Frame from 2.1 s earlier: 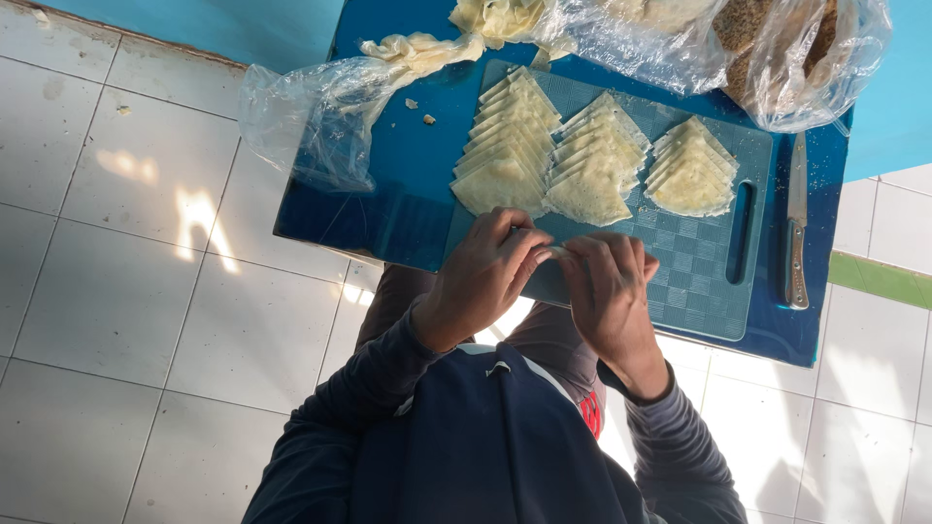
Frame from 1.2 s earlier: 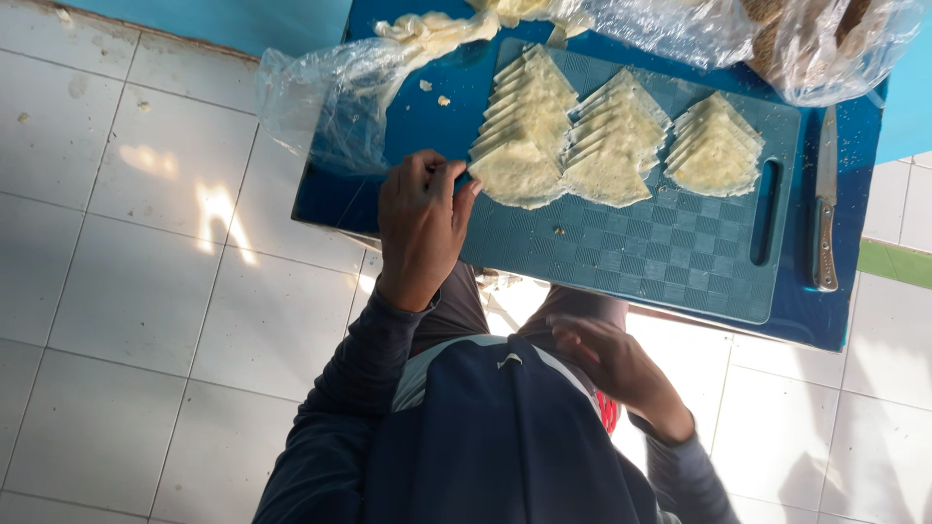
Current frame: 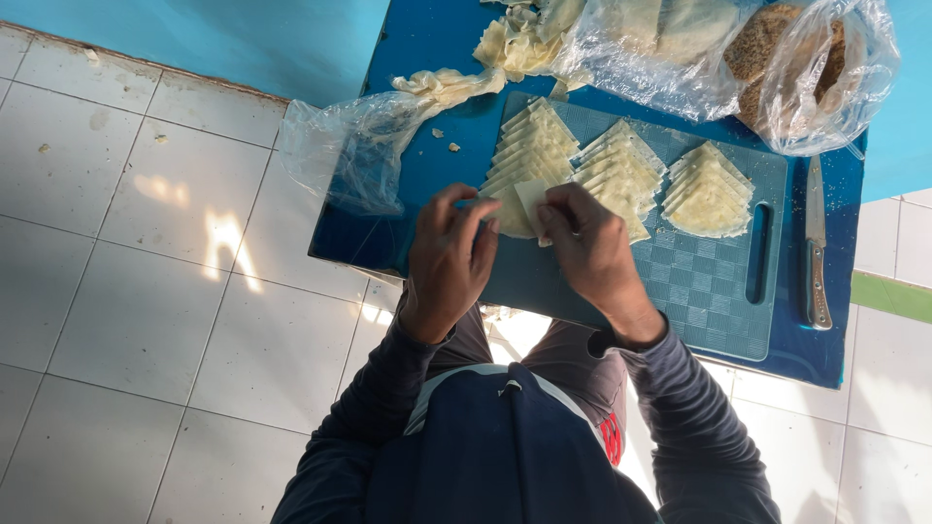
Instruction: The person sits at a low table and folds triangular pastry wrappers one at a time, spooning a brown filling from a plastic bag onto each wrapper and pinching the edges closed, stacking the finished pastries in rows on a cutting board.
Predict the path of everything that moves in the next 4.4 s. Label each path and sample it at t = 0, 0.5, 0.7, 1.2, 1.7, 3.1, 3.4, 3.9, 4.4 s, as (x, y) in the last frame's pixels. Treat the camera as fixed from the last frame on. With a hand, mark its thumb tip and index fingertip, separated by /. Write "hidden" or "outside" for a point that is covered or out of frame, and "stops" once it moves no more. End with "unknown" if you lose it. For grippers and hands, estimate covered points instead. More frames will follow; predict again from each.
triangular pastry wrapper: (533, 204) (675, 235) (586, 258) (575, 277) (572, 275) (572, 278) (575, 278) stops
small spoon: hidden hidden hidden hidden (816, 96) (857, 95) (685, 217) (593, 282) (591, 287)
left hand: (493, 226)/(490, 204) (541, 255)/(542, 232) (557, 255)/(556, 232) (547, 267)/(544, 253) (544, 270)/(537, 254) (542, 271)/(538, 258) (543, 271)/(540, 259) stops
right hand: (545, 214)/(544, 208) (681, 228)/(681, 216) (583, 282)/(579, 257) (859, 176)/(854, 167) (835, 120)/(835, 112) (880, 129)/(882, 119) (724, 243)/(719, 238) (620, 302)/(619, 288) (626, 316)/(620, 297)

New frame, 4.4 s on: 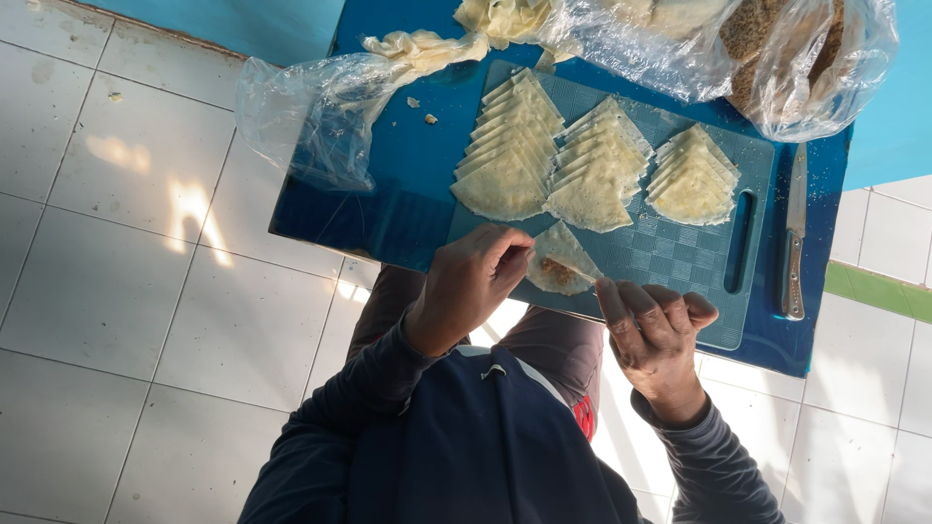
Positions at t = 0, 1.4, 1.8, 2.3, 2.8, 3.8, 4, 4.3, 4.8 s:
triangular pastry wrapper: (561, 262) (560, 263) (560, 261) (557, 251) (554, 253) (550, 247) (551, 248) (551, 244) (550, 239)
left hand: (529, 253)/(526, 241) (536, 270)/(541, 256) (539, 269)/(545, 253) (539, 273)/(547, 256) (537, 301)/(548, 268) (542, 269)/(540, 257) (543, 257)/(538, 250) (539, 254)/(537, 245) (540, 242)/(536, 231)
right hand: (604, 301)/(599, 282) (588, 285)/(591, 274) (590, 276)/(592, 265) (561, 277)/(573, 258) (561, 301)/(561, 270) (556, 269)/(555, 254) (553, 278)/(559, 253) (556, 263)/(558, 247) (559, 255)/(557, 236)

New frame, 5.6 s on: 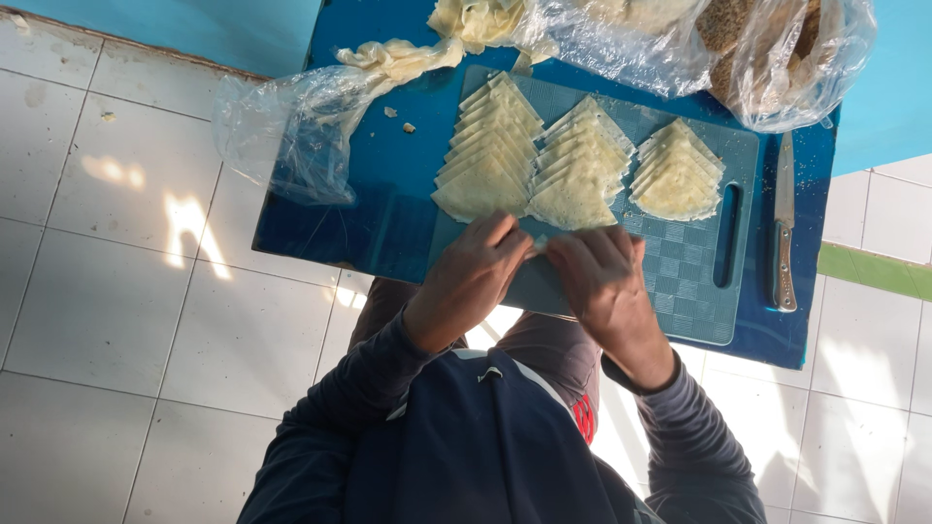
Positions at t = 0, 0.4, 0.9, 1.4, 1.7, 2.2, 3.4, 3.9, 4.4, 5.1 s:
triangular pastry wrapper: (539, 246) (532, 246) (533, 246) (518, 374) hidden hidden hidden hidden hidden hidden
triangular pastry wrapper: (479, 189) (479, 189) (479, 189) (479, 189) (483, 191) (501, 195) (545, 267) stops
left hand: (528, 255)/(521, 250) (518, 249)/(519, 232) (504, 241)/(510, 218) (460, 204)/(443, 182) (459, 205)/(452, 193) (481, 191)/(471, 170) (510, 258)/(503, 245) (505, 263)/(497, 251) stops
right hand: (552, 258)/(554, 242) (539, 276)/(549, 229) (539, 269)/(550, 220) (536, 384)/(525, 360) (507, 291)/(512, 279) (491, 259)/(512, 215) (805, 156)/(794, 149) (814, 99)/(807, 96) (819, 99)/(807, 94) (829, 103)/(816, 95)

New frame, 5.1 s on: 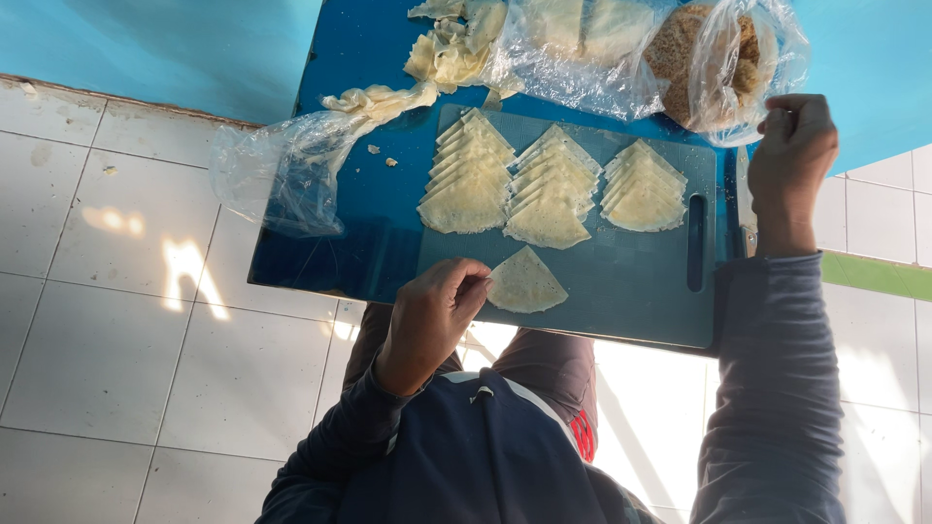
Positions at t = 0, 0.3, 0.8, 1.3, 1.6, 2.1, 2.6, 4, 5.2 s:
small spoon: (753, 95) (749, 118) (549, 285) (547, 290) (545, 290) (639, 236) hidden hidden hidden
left hand: (490, 283)/(484, 274) (491, 284)/(485, 274) (495, 282)/(489, 272) (494, 284)/(489, 272) (496, 285)/(490, 275) (495, 287)/(488, 274) (500, 286)/(498, 271) (513, 300)/(521, 280) (523, 302)/(521, 289)
right hand: (784, 118)/(771, 111) (780, 161)/(768, 153) (584, 294)/(578, 287) (585, 297)/(572, 285) (583, 293)/(575, 283) (687, 249)/(676, 242) (781, 126)/(768, 114) (538, 302)/(539, 283) (534, 312)/(536, 292)

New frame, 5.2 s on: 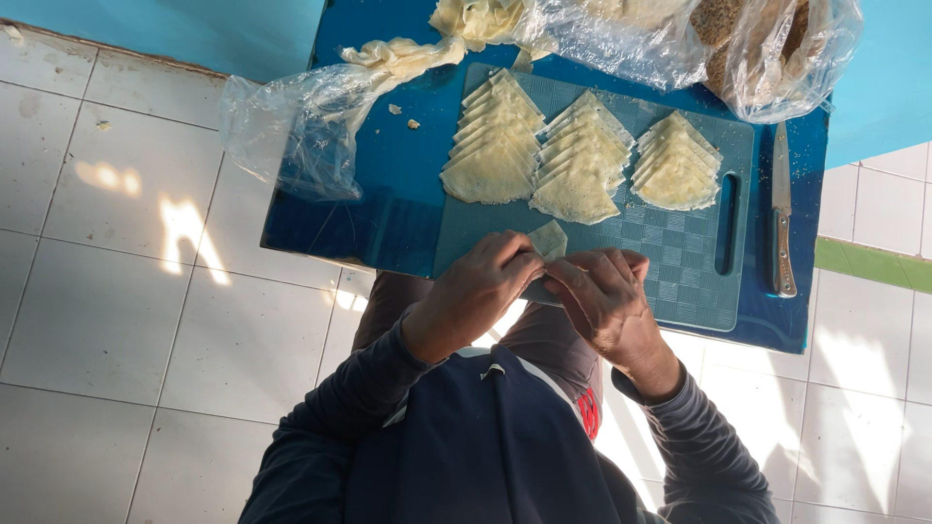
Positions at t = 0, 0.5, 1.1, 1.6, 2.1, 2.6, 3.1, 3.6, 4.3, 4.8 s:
triangular pastry wrapper: (546, 247) (550, 266) (549, 268) (549, 261) (548, 260) (545, 256) (548, 251) (548, 247) hidden hidden
left hand: (539, 277)/(537, 264) (541, 272)/(532, 259) (526, 283)/(532, 272) (540, 270)/(531, 257) (537, 270)/(532, 260) (537, 260)/(536, 246) (529, 256)/(541, 238) (541, 252)/(542, 237) (453, 185)/(435, 164) (459, 180)/(443, 178)
right hand: (548, 288)/(553, 268) (557, 277)/(561, 267) (544, 296)/(555, 275) (552, 281)/(553, 268) (555, 277)/(556, 260) (564, 270)/(562, 251) (569, 285)/(563, 242) (554, 262)/(561, 235) (509, 300)/(509, 283) (518, 361)/(510, 322)

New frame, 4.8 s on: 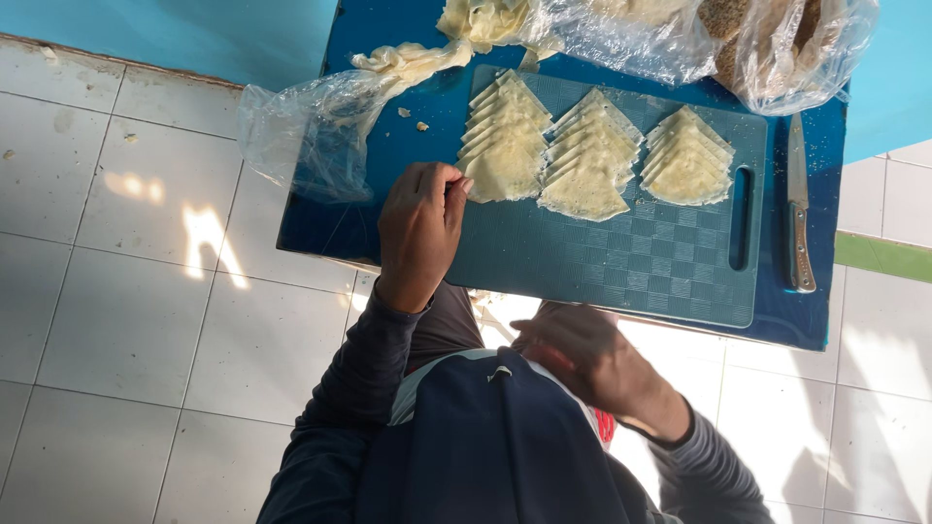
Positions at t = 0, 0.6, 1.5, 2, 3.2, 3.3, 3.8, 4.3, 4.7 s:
triangular pastry wrapper: (501, 170) (491, 163) (557, 249) (557, 262) stops
small spoon: hidden hidden hidden hidden (806, 52) (809, 50) (607, 250) (568, 269) (568, 268)
left hand: (469, 181)/(453, 179) (469, 165)/(458, 155) (537, 246)/(528, 225) (528, 261)/(514, 257) (524, 258)/(515, 250) (523, 260)/(514, 252) stops
right hand: (531, 360)/(522, 321) (511, 158)/(514, 155) (544, 291)/(540, 261) (848, 97)/(840, 91) (830, 74)/(829, 69) (833, 73)/(832, 66) (640, 268)/(637, 254) (592, 296)/(592, 272) (602, 301)/(599, 278)

